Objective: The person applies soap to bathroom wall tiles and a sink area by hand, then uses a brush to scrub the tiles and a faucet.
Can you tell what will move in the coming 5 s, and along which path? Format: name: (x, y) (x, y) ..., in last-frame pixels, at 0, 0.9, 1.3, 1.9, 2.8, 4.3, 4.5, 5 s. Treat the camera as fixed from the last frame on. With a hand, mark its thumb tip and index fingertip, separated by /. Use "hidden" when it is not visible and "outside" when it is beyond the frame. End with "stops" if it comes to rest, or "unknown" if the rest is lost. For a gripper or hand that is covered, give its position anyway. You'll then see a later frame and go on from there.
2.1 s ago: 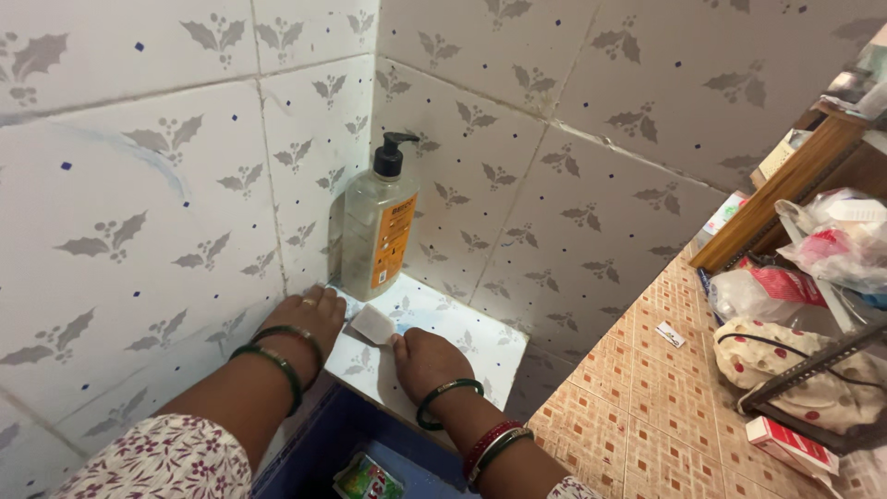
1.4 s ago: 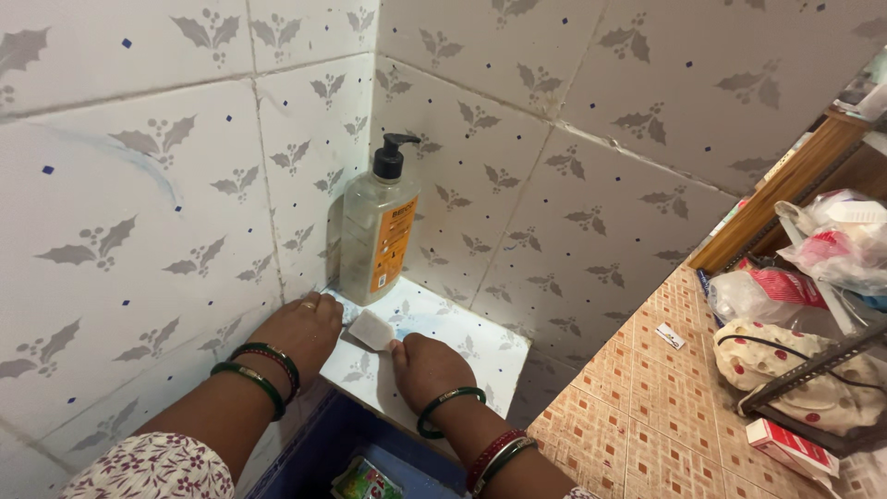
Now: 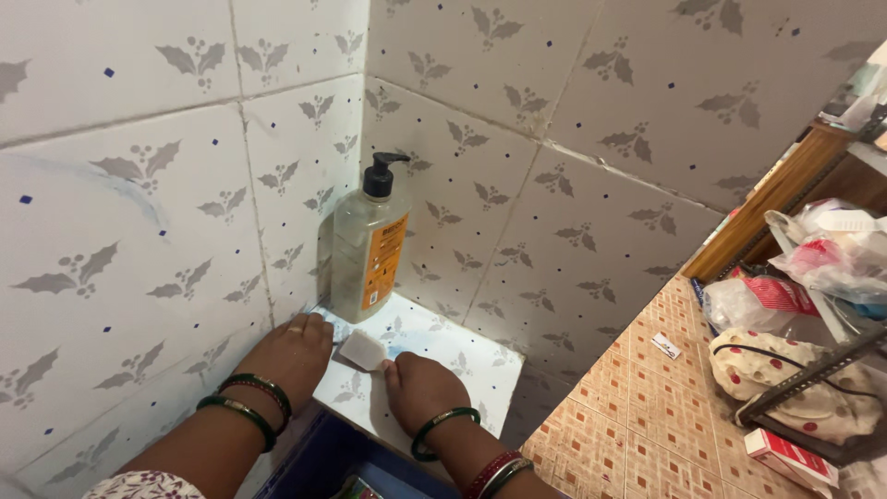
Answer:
white scrub brush with green string: (370, 356) (375, 352) (376, 357) (376, 354) (328, 394) (275, 430) outside outside
left hand: (313, 355)/(322, 329) (317, 351)/(331, 320) (313, 359)/(324, 334) (311, 364)/(322, 341) (270, 394)/(274, 369) outside/(141, 458) outside outside
right hand: (388, 364)/(399, 384) (390, 360)/(402, 378) (391, 364)/(403, 383) (390, 363)/(403, 382) (347, 387)/(363, 406) (297, 426)/(323, 442) outside outside

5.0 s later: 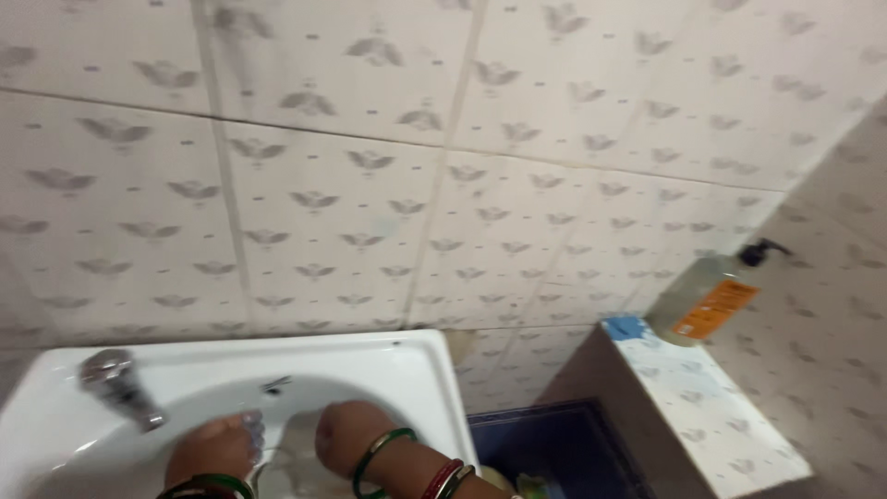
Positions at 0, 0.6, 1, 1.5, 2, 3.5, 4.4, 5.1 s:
white scrub brush with green string: (444, 397) (421, 446) (403, 487) stops
chrome faucet knob: (105, 369) (123, 378) (140, 378) (145, 369) stops
left hand: (252, 425)/(252, 418) (192, 427)/(200, 426) (209, 419)/(206, 425) (252, 427)/(256, 436) (237, 436)/(245, 434) (241, 426)/(256, 422) (198, 428)/(208, 423) (642, 306)/(658, 314)
right hand: (317, 435)/(326, 442) (40, 392)/(128, 360) (123, 396)/(108, 373) (230, 405)/(221, 419) (217, 423)/(202, 434) (293, 411)/(269, 425) (240, 400)/(217, 424) (670, 316)/(658, 309)

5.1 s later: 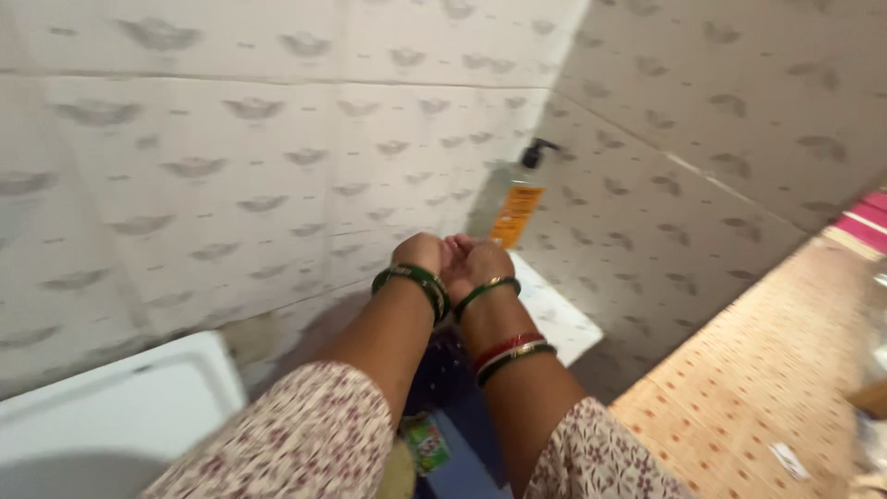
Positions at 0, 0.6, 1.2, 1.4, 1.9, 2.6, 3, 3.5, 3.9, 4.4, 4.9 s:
left hand: (441, 235)/(458, 239) (425, 250)/(432, 255) outside outside outside outside outside (313, 269)/(324, 278) (497, 243)/(497, 254) (357, 248)/(364, 254) outside
right hand: (469, 239)/(458, 235) (456, 260)/(452, 258) (60, 413)/(30, 446) outside outside outside outside (355, 262)/(339, 268) (505, 240)/(490, 243) (409, 248)/(379, 254) (27, 430)/outside

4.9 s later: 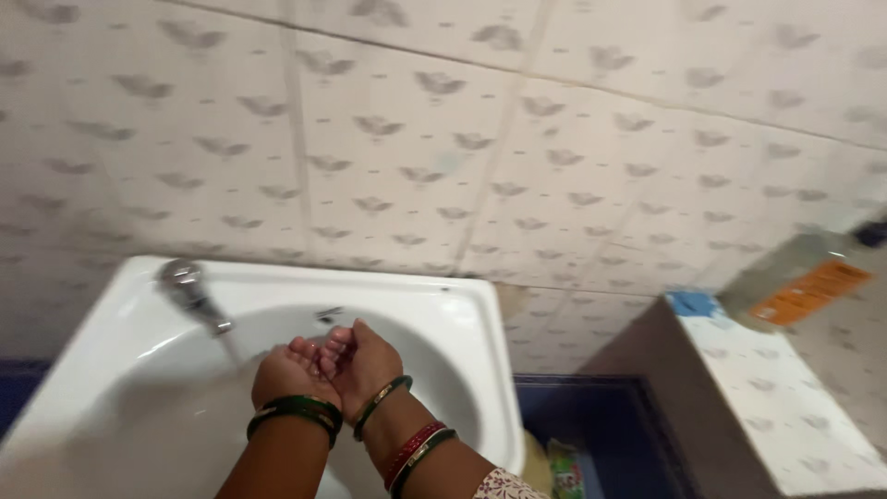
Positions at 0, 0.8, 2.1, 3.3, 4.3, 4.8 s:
left hand: (288, 347)/(298, 345) (236, 354)/(246, 361) (532, 296)/(548, 310) (436, 323)/(448, 323) (247, 357)/(273, 357) (241, 358)/(262, 353)
right hand: (362, 319)/(343, 337) (278, 339)/(258, 357) (581, 312)/(564, 318) (509, 319)/(492, 331) (289, 347)/(268, 360) (271, 352)/(254, 362)

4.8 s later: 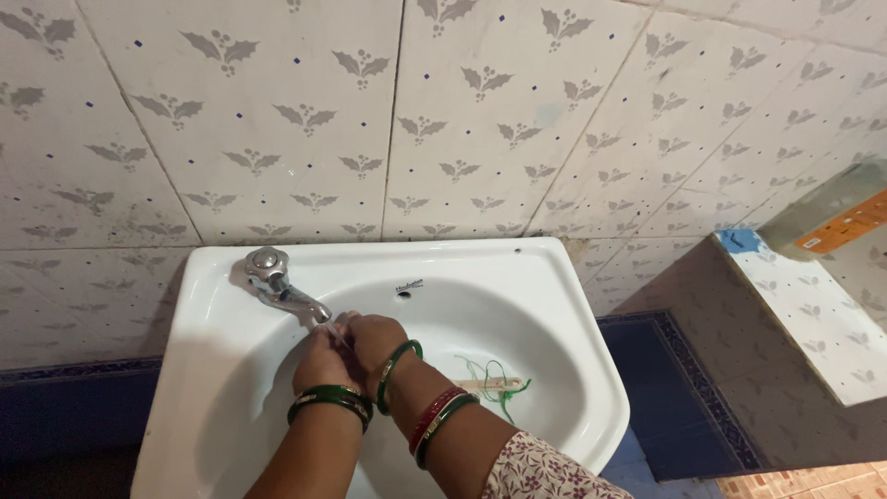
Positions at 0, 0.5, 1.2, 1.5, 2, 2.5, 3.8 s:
left hand: (317, 327)/(338, 319) (366, 308)/(384, 309) (776, 271)/(775, 283) (701, 268)/(707, 274) (438, 289)/(456, 286) (321, 337)/(342, 339) (329, 314)/(346, 316)
right hand: (351, 317)/(340, 329) (405, 293)/(401, 304) (787, 280)/(769, 271) (731, 277)/(711, 269) (516, 273)/(500, 286) (381, 318)/(365, 333) (372, 302)/(363, 313)

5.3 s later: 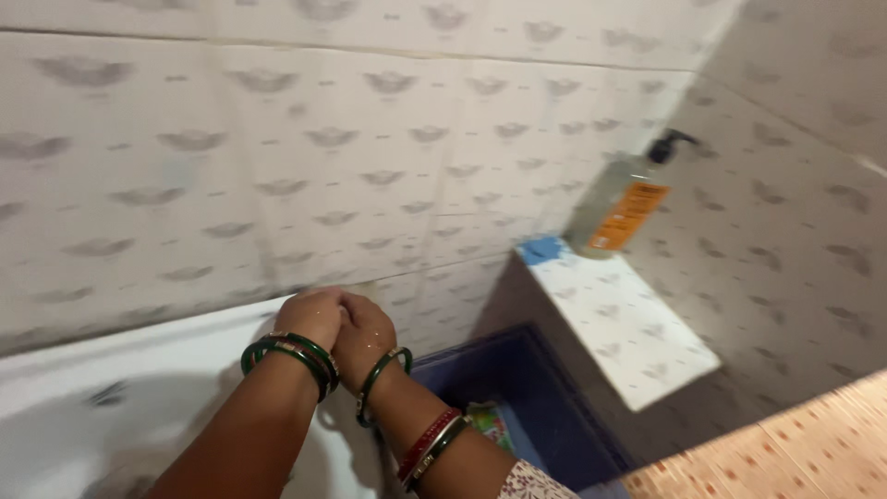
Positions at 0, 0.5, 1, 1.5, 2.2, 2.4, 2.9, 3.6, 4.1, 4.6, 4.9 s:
white scrub brush with green string: (215, 478) (215, 478) (215, 478) (228, 482) (76, 484) (61, 469) (62, 453) (64, 464) (79, 387) (430, 289) (589, 292)
left hand: (335, 296)/(349, 297) (87, 398)/(116, 407) (113, 424)/(132, 443) (57, 438)/(62, 445) outside outside outside outside (46, 426)/(67, 388) (403, 300)/(408, 261) (552, 308)/(560, 279)
right hand: (332, 305)/(324, 298) (64, 423)/(70, 420) outside/(163, 467) outside/(163, 479) outside outside outside outside (82, 380)/(114, 347) (439, 300)/(453, 297) (611, 315)/(607, 307)

